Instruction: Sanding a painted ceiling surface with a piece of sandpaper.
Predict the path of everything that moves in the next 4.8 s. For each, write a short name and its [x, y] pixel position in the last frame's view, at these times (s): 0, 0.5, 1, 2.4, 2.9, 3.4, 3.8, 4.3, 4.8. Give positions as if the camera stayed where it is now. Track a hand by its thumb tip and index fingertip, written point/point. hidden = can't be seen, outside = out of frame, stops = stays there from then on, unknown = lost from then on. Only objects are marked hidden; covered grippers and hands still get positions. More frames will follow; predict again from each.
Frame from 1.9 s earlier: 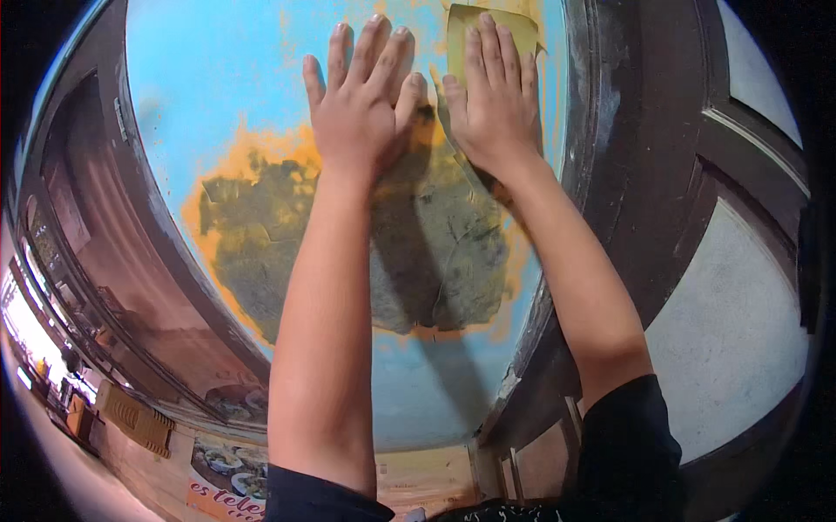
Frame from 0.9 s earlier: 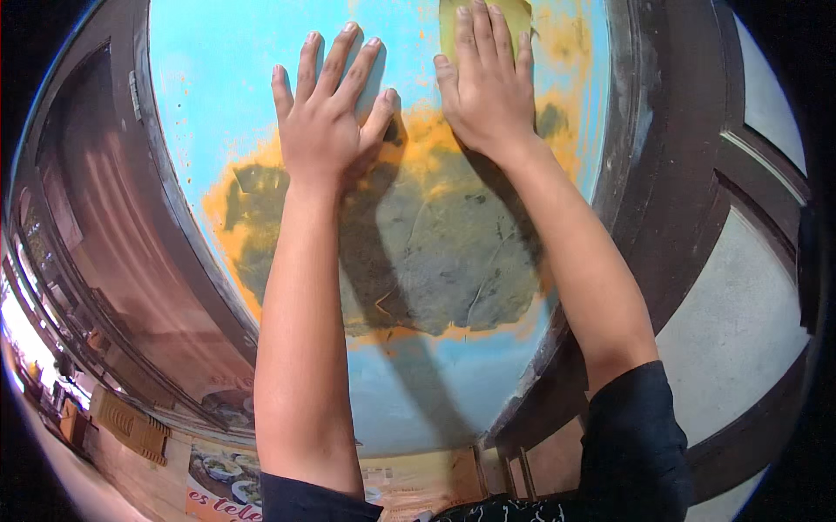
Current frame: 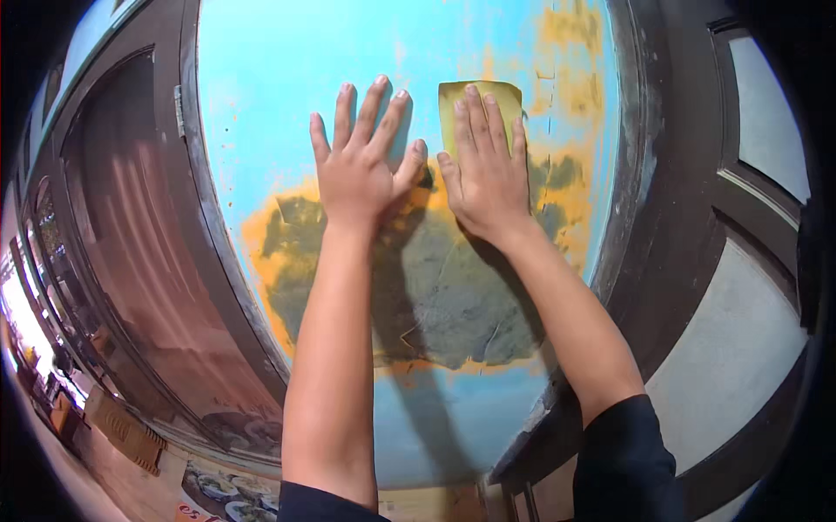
yellow-green sandpaper sheet: [481, 130] [469, 142] hidden [437, 104] [414, 96] [389, 107] [380, 120] [355, 135] [364, 143]
left hand: [416, 138]/[404, 93] [385, 151]/[363, 103] [378, 158]/[353, 113] [348, 146]/[321, 105] [325, 164]/[296, 125] [321, 171]/[297, 129] unknown
right hand: [442, 150]/[460, 99] [430, 166]/[447, 112] unknown

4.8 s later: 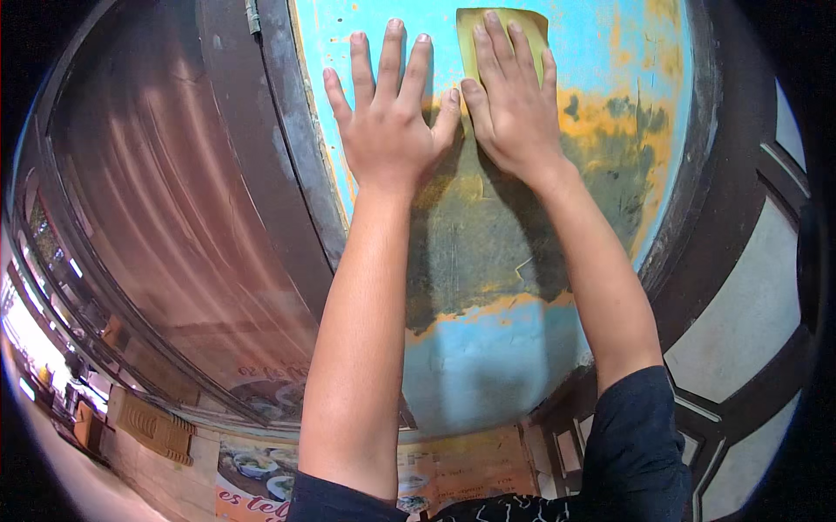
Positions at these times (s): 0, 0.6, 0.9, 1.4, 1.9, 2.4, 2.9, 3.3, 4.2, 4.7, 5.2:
yellow-green sandpaper sheet: [503, 63] [490, 65] [470, 82] [453, 74] [447, 74] [466, 78] [507, 75] [554, 62] [606, 87] [644, 85] [658, 115]
left hand: [449, 92]/[425, 41] [419, 93]/[393, 46] [404, 96]/[394, 48] [404, 100]/[396, 51] [403, 101]/[395, 52] [401, 103]/[395, 53] [448, 102]/[436, 53] [503, 84]/[497, 33] [541, 92]/[539, 41] [541, 85]/[542, 39] [618, 86]/[619, 53]
right hand: [466, 80]/[476, 27] [444, 71]/[459, 16] [436, 101]/[443, 48] [421, 99]/[425, 46] [422, 99]/[422, 46] [433, 103]/[439, 49] [475, 90]/[484, 41] [528, 73]/[540, 30] [585, 94]/[599, 57] [627, 90]/[636, 54] [637, 116]/[648, 82]

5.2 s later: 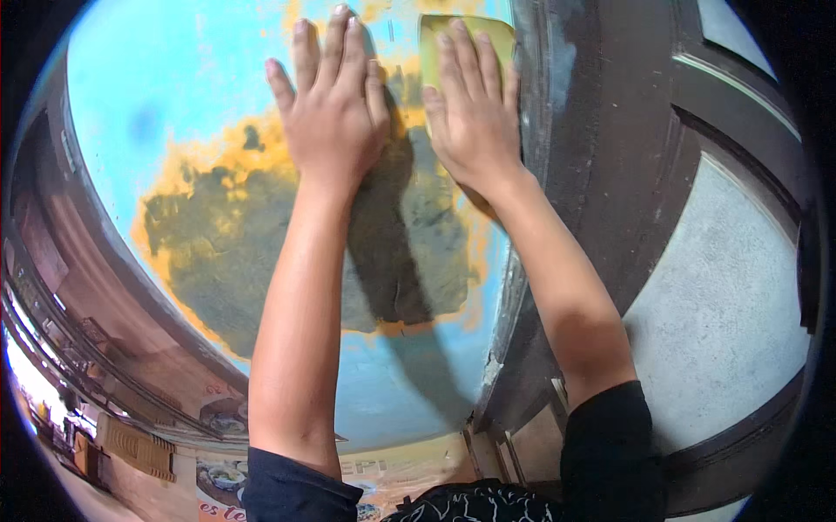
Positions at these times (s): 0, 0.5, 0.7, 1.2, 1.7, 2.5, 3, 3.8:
yellow-green sandpaper sheet: [466, 72] [453, 79] [436, 33] [410, 38] [422, 21] [433, 47] [433, 52] [440, 19]
left hand: [366, 63]/[356, 18] [347, 68]/[335, 24] [345, 67]/[335, 25] unknown
right hand: [425, 87]/[437, 33] [412, 96]/[427, 41] [398, 54]/[413, 0] [372, 66]/[378, 14] [396, 39]/outside [393, 72]/[405, 6] [398, 77]/[407, 24] [411, 42]/outside

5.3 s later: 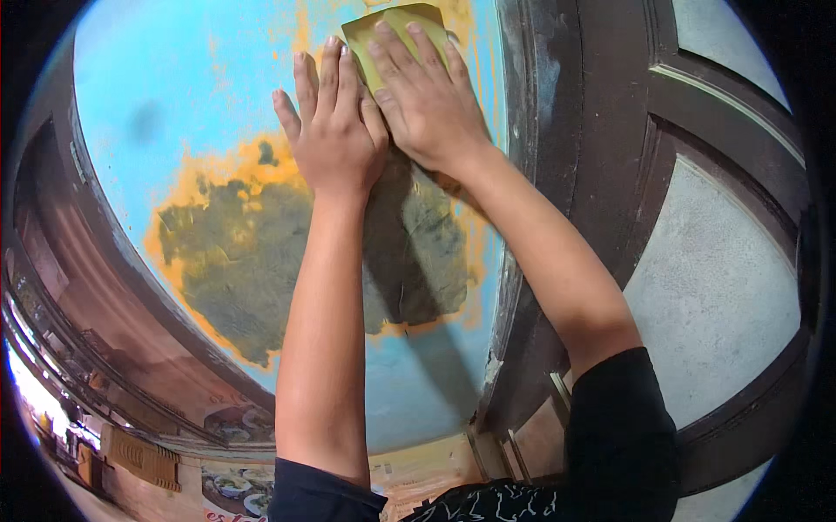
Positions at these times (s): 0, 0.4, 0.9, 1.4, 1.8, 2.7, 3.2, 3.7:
yellow-green sandpaper sheet: [402, 65] [429, 76] [430, 75] [436, 67] [455, 48] [412, 70] [376, 78] [354, 93]
left hand: [361, 92]/[349, 50] [360, 93]/[350, 49] [361, 91]/[351, 50] [362, 93]/[353, 49] [359, 96]/[350, 47] [357, 100]/[347, 50] [353, 108]/[347, 61] [363, 98]/[361, 66]
right hand: [382, 91]/[379, 42] [393, 102]/[402, 50] [397, 95]/[407, 45] [400, 89]/[408, 41] [417, 57]/[434, 11] [389, 96]/[387, 48] [363, 117]/[354, 79] [390, 118]/[375, 87]

